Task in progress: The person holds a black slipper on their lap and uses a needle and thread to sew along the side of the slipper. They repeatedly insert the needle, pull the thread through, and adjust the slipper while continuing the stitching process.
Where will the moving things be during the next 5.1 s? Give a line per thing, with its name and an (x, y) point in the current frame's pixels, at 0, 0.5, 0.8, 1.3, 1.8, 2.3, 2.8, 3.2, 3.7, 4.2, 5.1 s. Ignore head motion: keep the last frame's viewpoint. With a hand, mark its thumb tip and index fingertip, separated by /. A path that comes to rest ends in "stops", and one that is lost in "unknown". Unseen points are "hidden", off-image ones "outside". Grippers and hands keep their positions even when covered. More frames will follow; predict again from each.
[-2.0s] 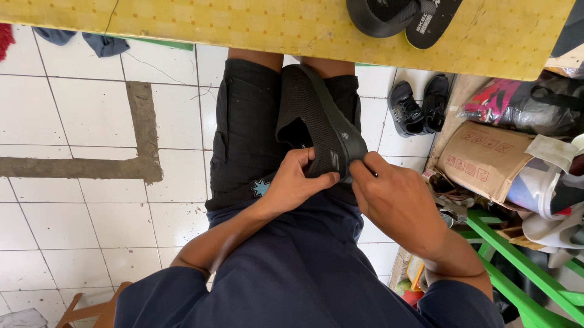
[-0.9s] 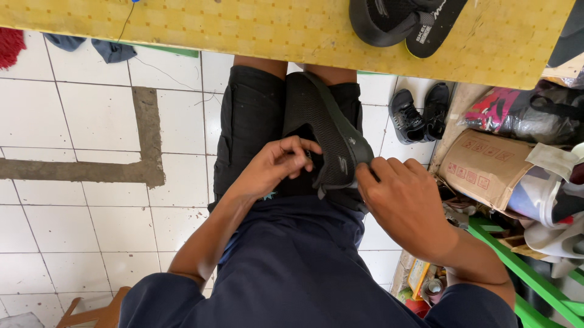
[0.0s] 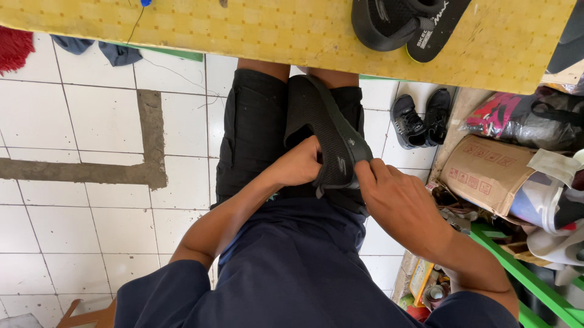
sewing awl needle: hidden hidden hidden (439, 206) (425, 196) (412, 187) hidden hidden hidden hidden hidden
left hand: (352, 173)/(353, 171) (354, 173)/(354, 169) (352, 173)/(349, 171) (348, 170)/(351, 162) (350, 172)/(351, 162) (355, 171)/(356, 164) (359, 172)/(358, 163) (341, 150)/(340, 149) (339, 153)/(326, 173) (304, 126)/(298, 143) (305, 135)/(289, 158)
right hand: (375, 186)/(371, 183) (380, 179)/(374, 174) (397, 170)/(387, 183) (407, 223)/(396, 163) (371, 156)/(371, 155) (393, 160)/(389, 157) (386, 160)/(389, 165) (412, 190)/(424, 198) (398, 187)/(396, 133) (358, 172)/(390, 204) (353, 180)/(368, 159)

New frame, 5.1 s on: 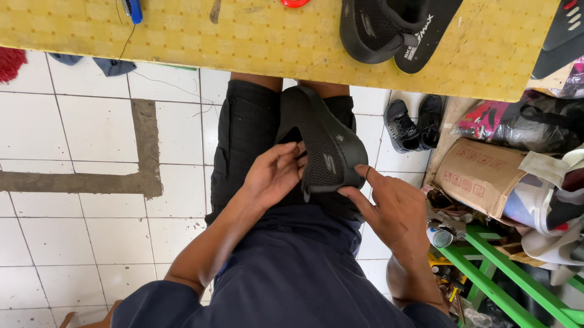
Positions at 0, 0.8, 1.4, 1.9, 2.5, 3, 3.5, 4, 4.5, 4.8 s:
sewing awl needle: hidden hidden (386, 192) (369, 186) (357, 176) (357, 175) (380, 175) hidden hidden hidden
left hand: (298, 147)/(282, 169) (333, 176)/(339, 169) (339, 174)/(340, 173) (343, 174)/(338, 179) (341, 174)/(337, 178) (341, 173)/(337, 177) (347, 173)/(342, 179) (348, 173)/(341, 180) (322, 160)/(323, 159) (351, 167)/(346, 171)
right hand: (345, 190)/(360, 171) (341, 192)/(357, 199) (348, 198)/(365, 184) (366, 197)/(366, 190) (371, 186)/(359, 181) (371, 186)/(360, 182) (368, 176)/(370, 185) (362, 171)/(366, 182) (389, 187)/(384, 198) (380, 192)/(376, 180)

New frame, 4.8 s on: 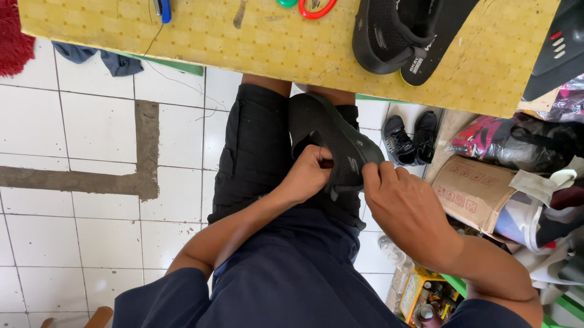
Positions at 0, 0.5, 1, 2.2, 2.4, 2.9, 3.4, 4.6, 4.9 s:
black sewing thread: hidden hidden hidden (323, 149) (388, 175) (397, 191) hidden (380, 171) (376, 178)
left hand: (358, 170)/(353, 174) (359, 178)/(358, 178) (346, 160)/(355, 166) (340, 149)/(340, 168) (325, 137)/(341, 145) (316, 144)/(314, 164) (314, 145)/(314, 153) (334, 172)/(339, 164) (332, 170)/(338, 162)
right hand: (385, 196)/(382, 184) (386, 182)/(383, 181) (417, 176)/(403, 177) (389, 155)/(386, 156) (400, 211)/(404, 218) (401, 220)/(407, 208) (352, 184)/(375, 143) (340, 189)/(371, 179) (337, 189)/(370, 191)

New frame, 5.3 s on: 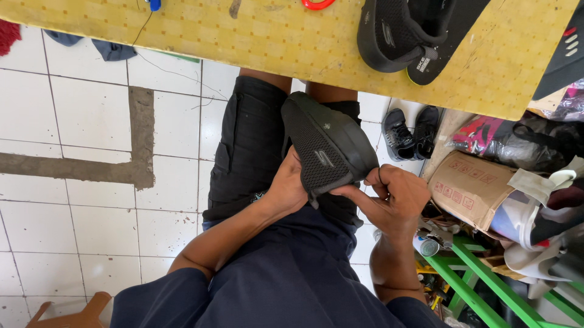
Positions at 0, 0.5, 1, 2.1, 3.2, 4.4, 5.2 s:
black slip-on shoe: (327, 146) (327, 145) (332, 147) (333, 145) (331, 143) (333, 146) (339, 146)
sewing awl needle: hidden hidden (385, 197) (370, 176) hidden hidden (398, 175)
left hand: (321, 162)/(327, 167) (326, 194)/(332, 174) (331, 197)/(345, 175) (335, 198)/(349, 180) (333, 196)/(354, 182) (349, 174)/(345, 184) (351, 175)/(345, 182)
right hand: (337, 191)/(371, 189) (415, 180)/(397, 170) (394, 210)/(382, 180) (389, 194)/(376, 181) (374, 173)/(387, 181) (395, 180)/(384, 197) (413, 171)/(387, 168)

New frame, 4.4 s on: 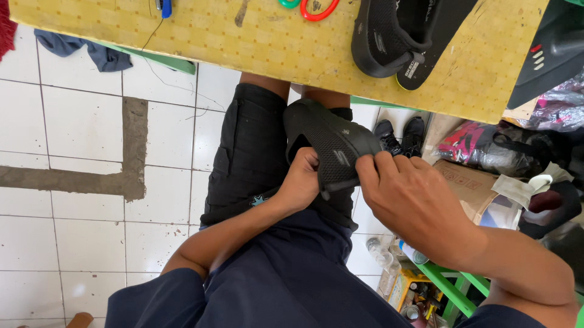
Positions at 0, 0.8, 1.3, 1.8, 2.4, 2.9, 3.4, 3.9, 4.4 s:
sewing awl needle: hidden (394, 170) (392, 175) (437, 175) (419, 162) (405, 151) hidden hidden hidden
left hand: (347, 172)/(344, 181) (350, 173)/(344, 179) (349, 175)/(343, 185) (352, 176)/(353, 166) (350, 176)/(347, 171) (349, 175)/(347, 173) (338, 175)/(336, 172) (343, 177)/(339, 176) (351, 180)/(351, 176)
right hand: (391, 174)/(381, 191) (408, 165)/(383, 163) (414, 171)/(379, 172) (413, 158)/(400, 166) (407, 216)/(402, 182) (402, 174)/(391, 153) (409, 191)/(378, 171) (386, 209)/(376, 164) (405, 210)/(419, 166)

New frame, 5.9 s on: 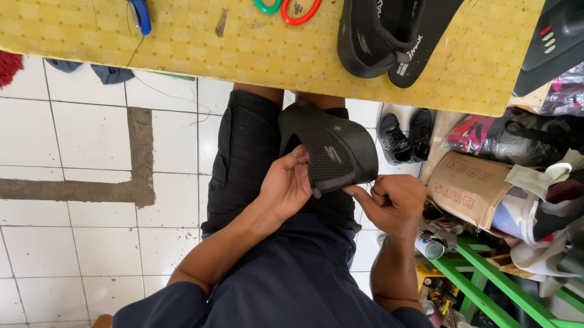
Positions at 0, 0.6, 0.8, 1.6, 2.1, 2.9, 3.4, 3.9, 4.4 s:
sewing awl needle: hidden hidden hidden hidden hidden hidden (410, 182) (358, 186) (352, 178)
left hand: (307, 159)/(297, 161) (334, 177)/(328, 187) (333, 181)/(334, 186) (312, 173)/(311, 191) (330, 177)/(317, 196) (334, 182)/(333, 190) (331, 180)/(328, 188) stops
right hand: (348, 189)/(382, 213) (347, 187)/(353, 168) (348, 191)/(372, 185) (343, 191)/(364, 202) (342, 196)/(358, 191) (351, 195)/(365, 193) (373, 201)/(392, 166) (355, 193)/(357, 194) (368, 183)/(356, 184)

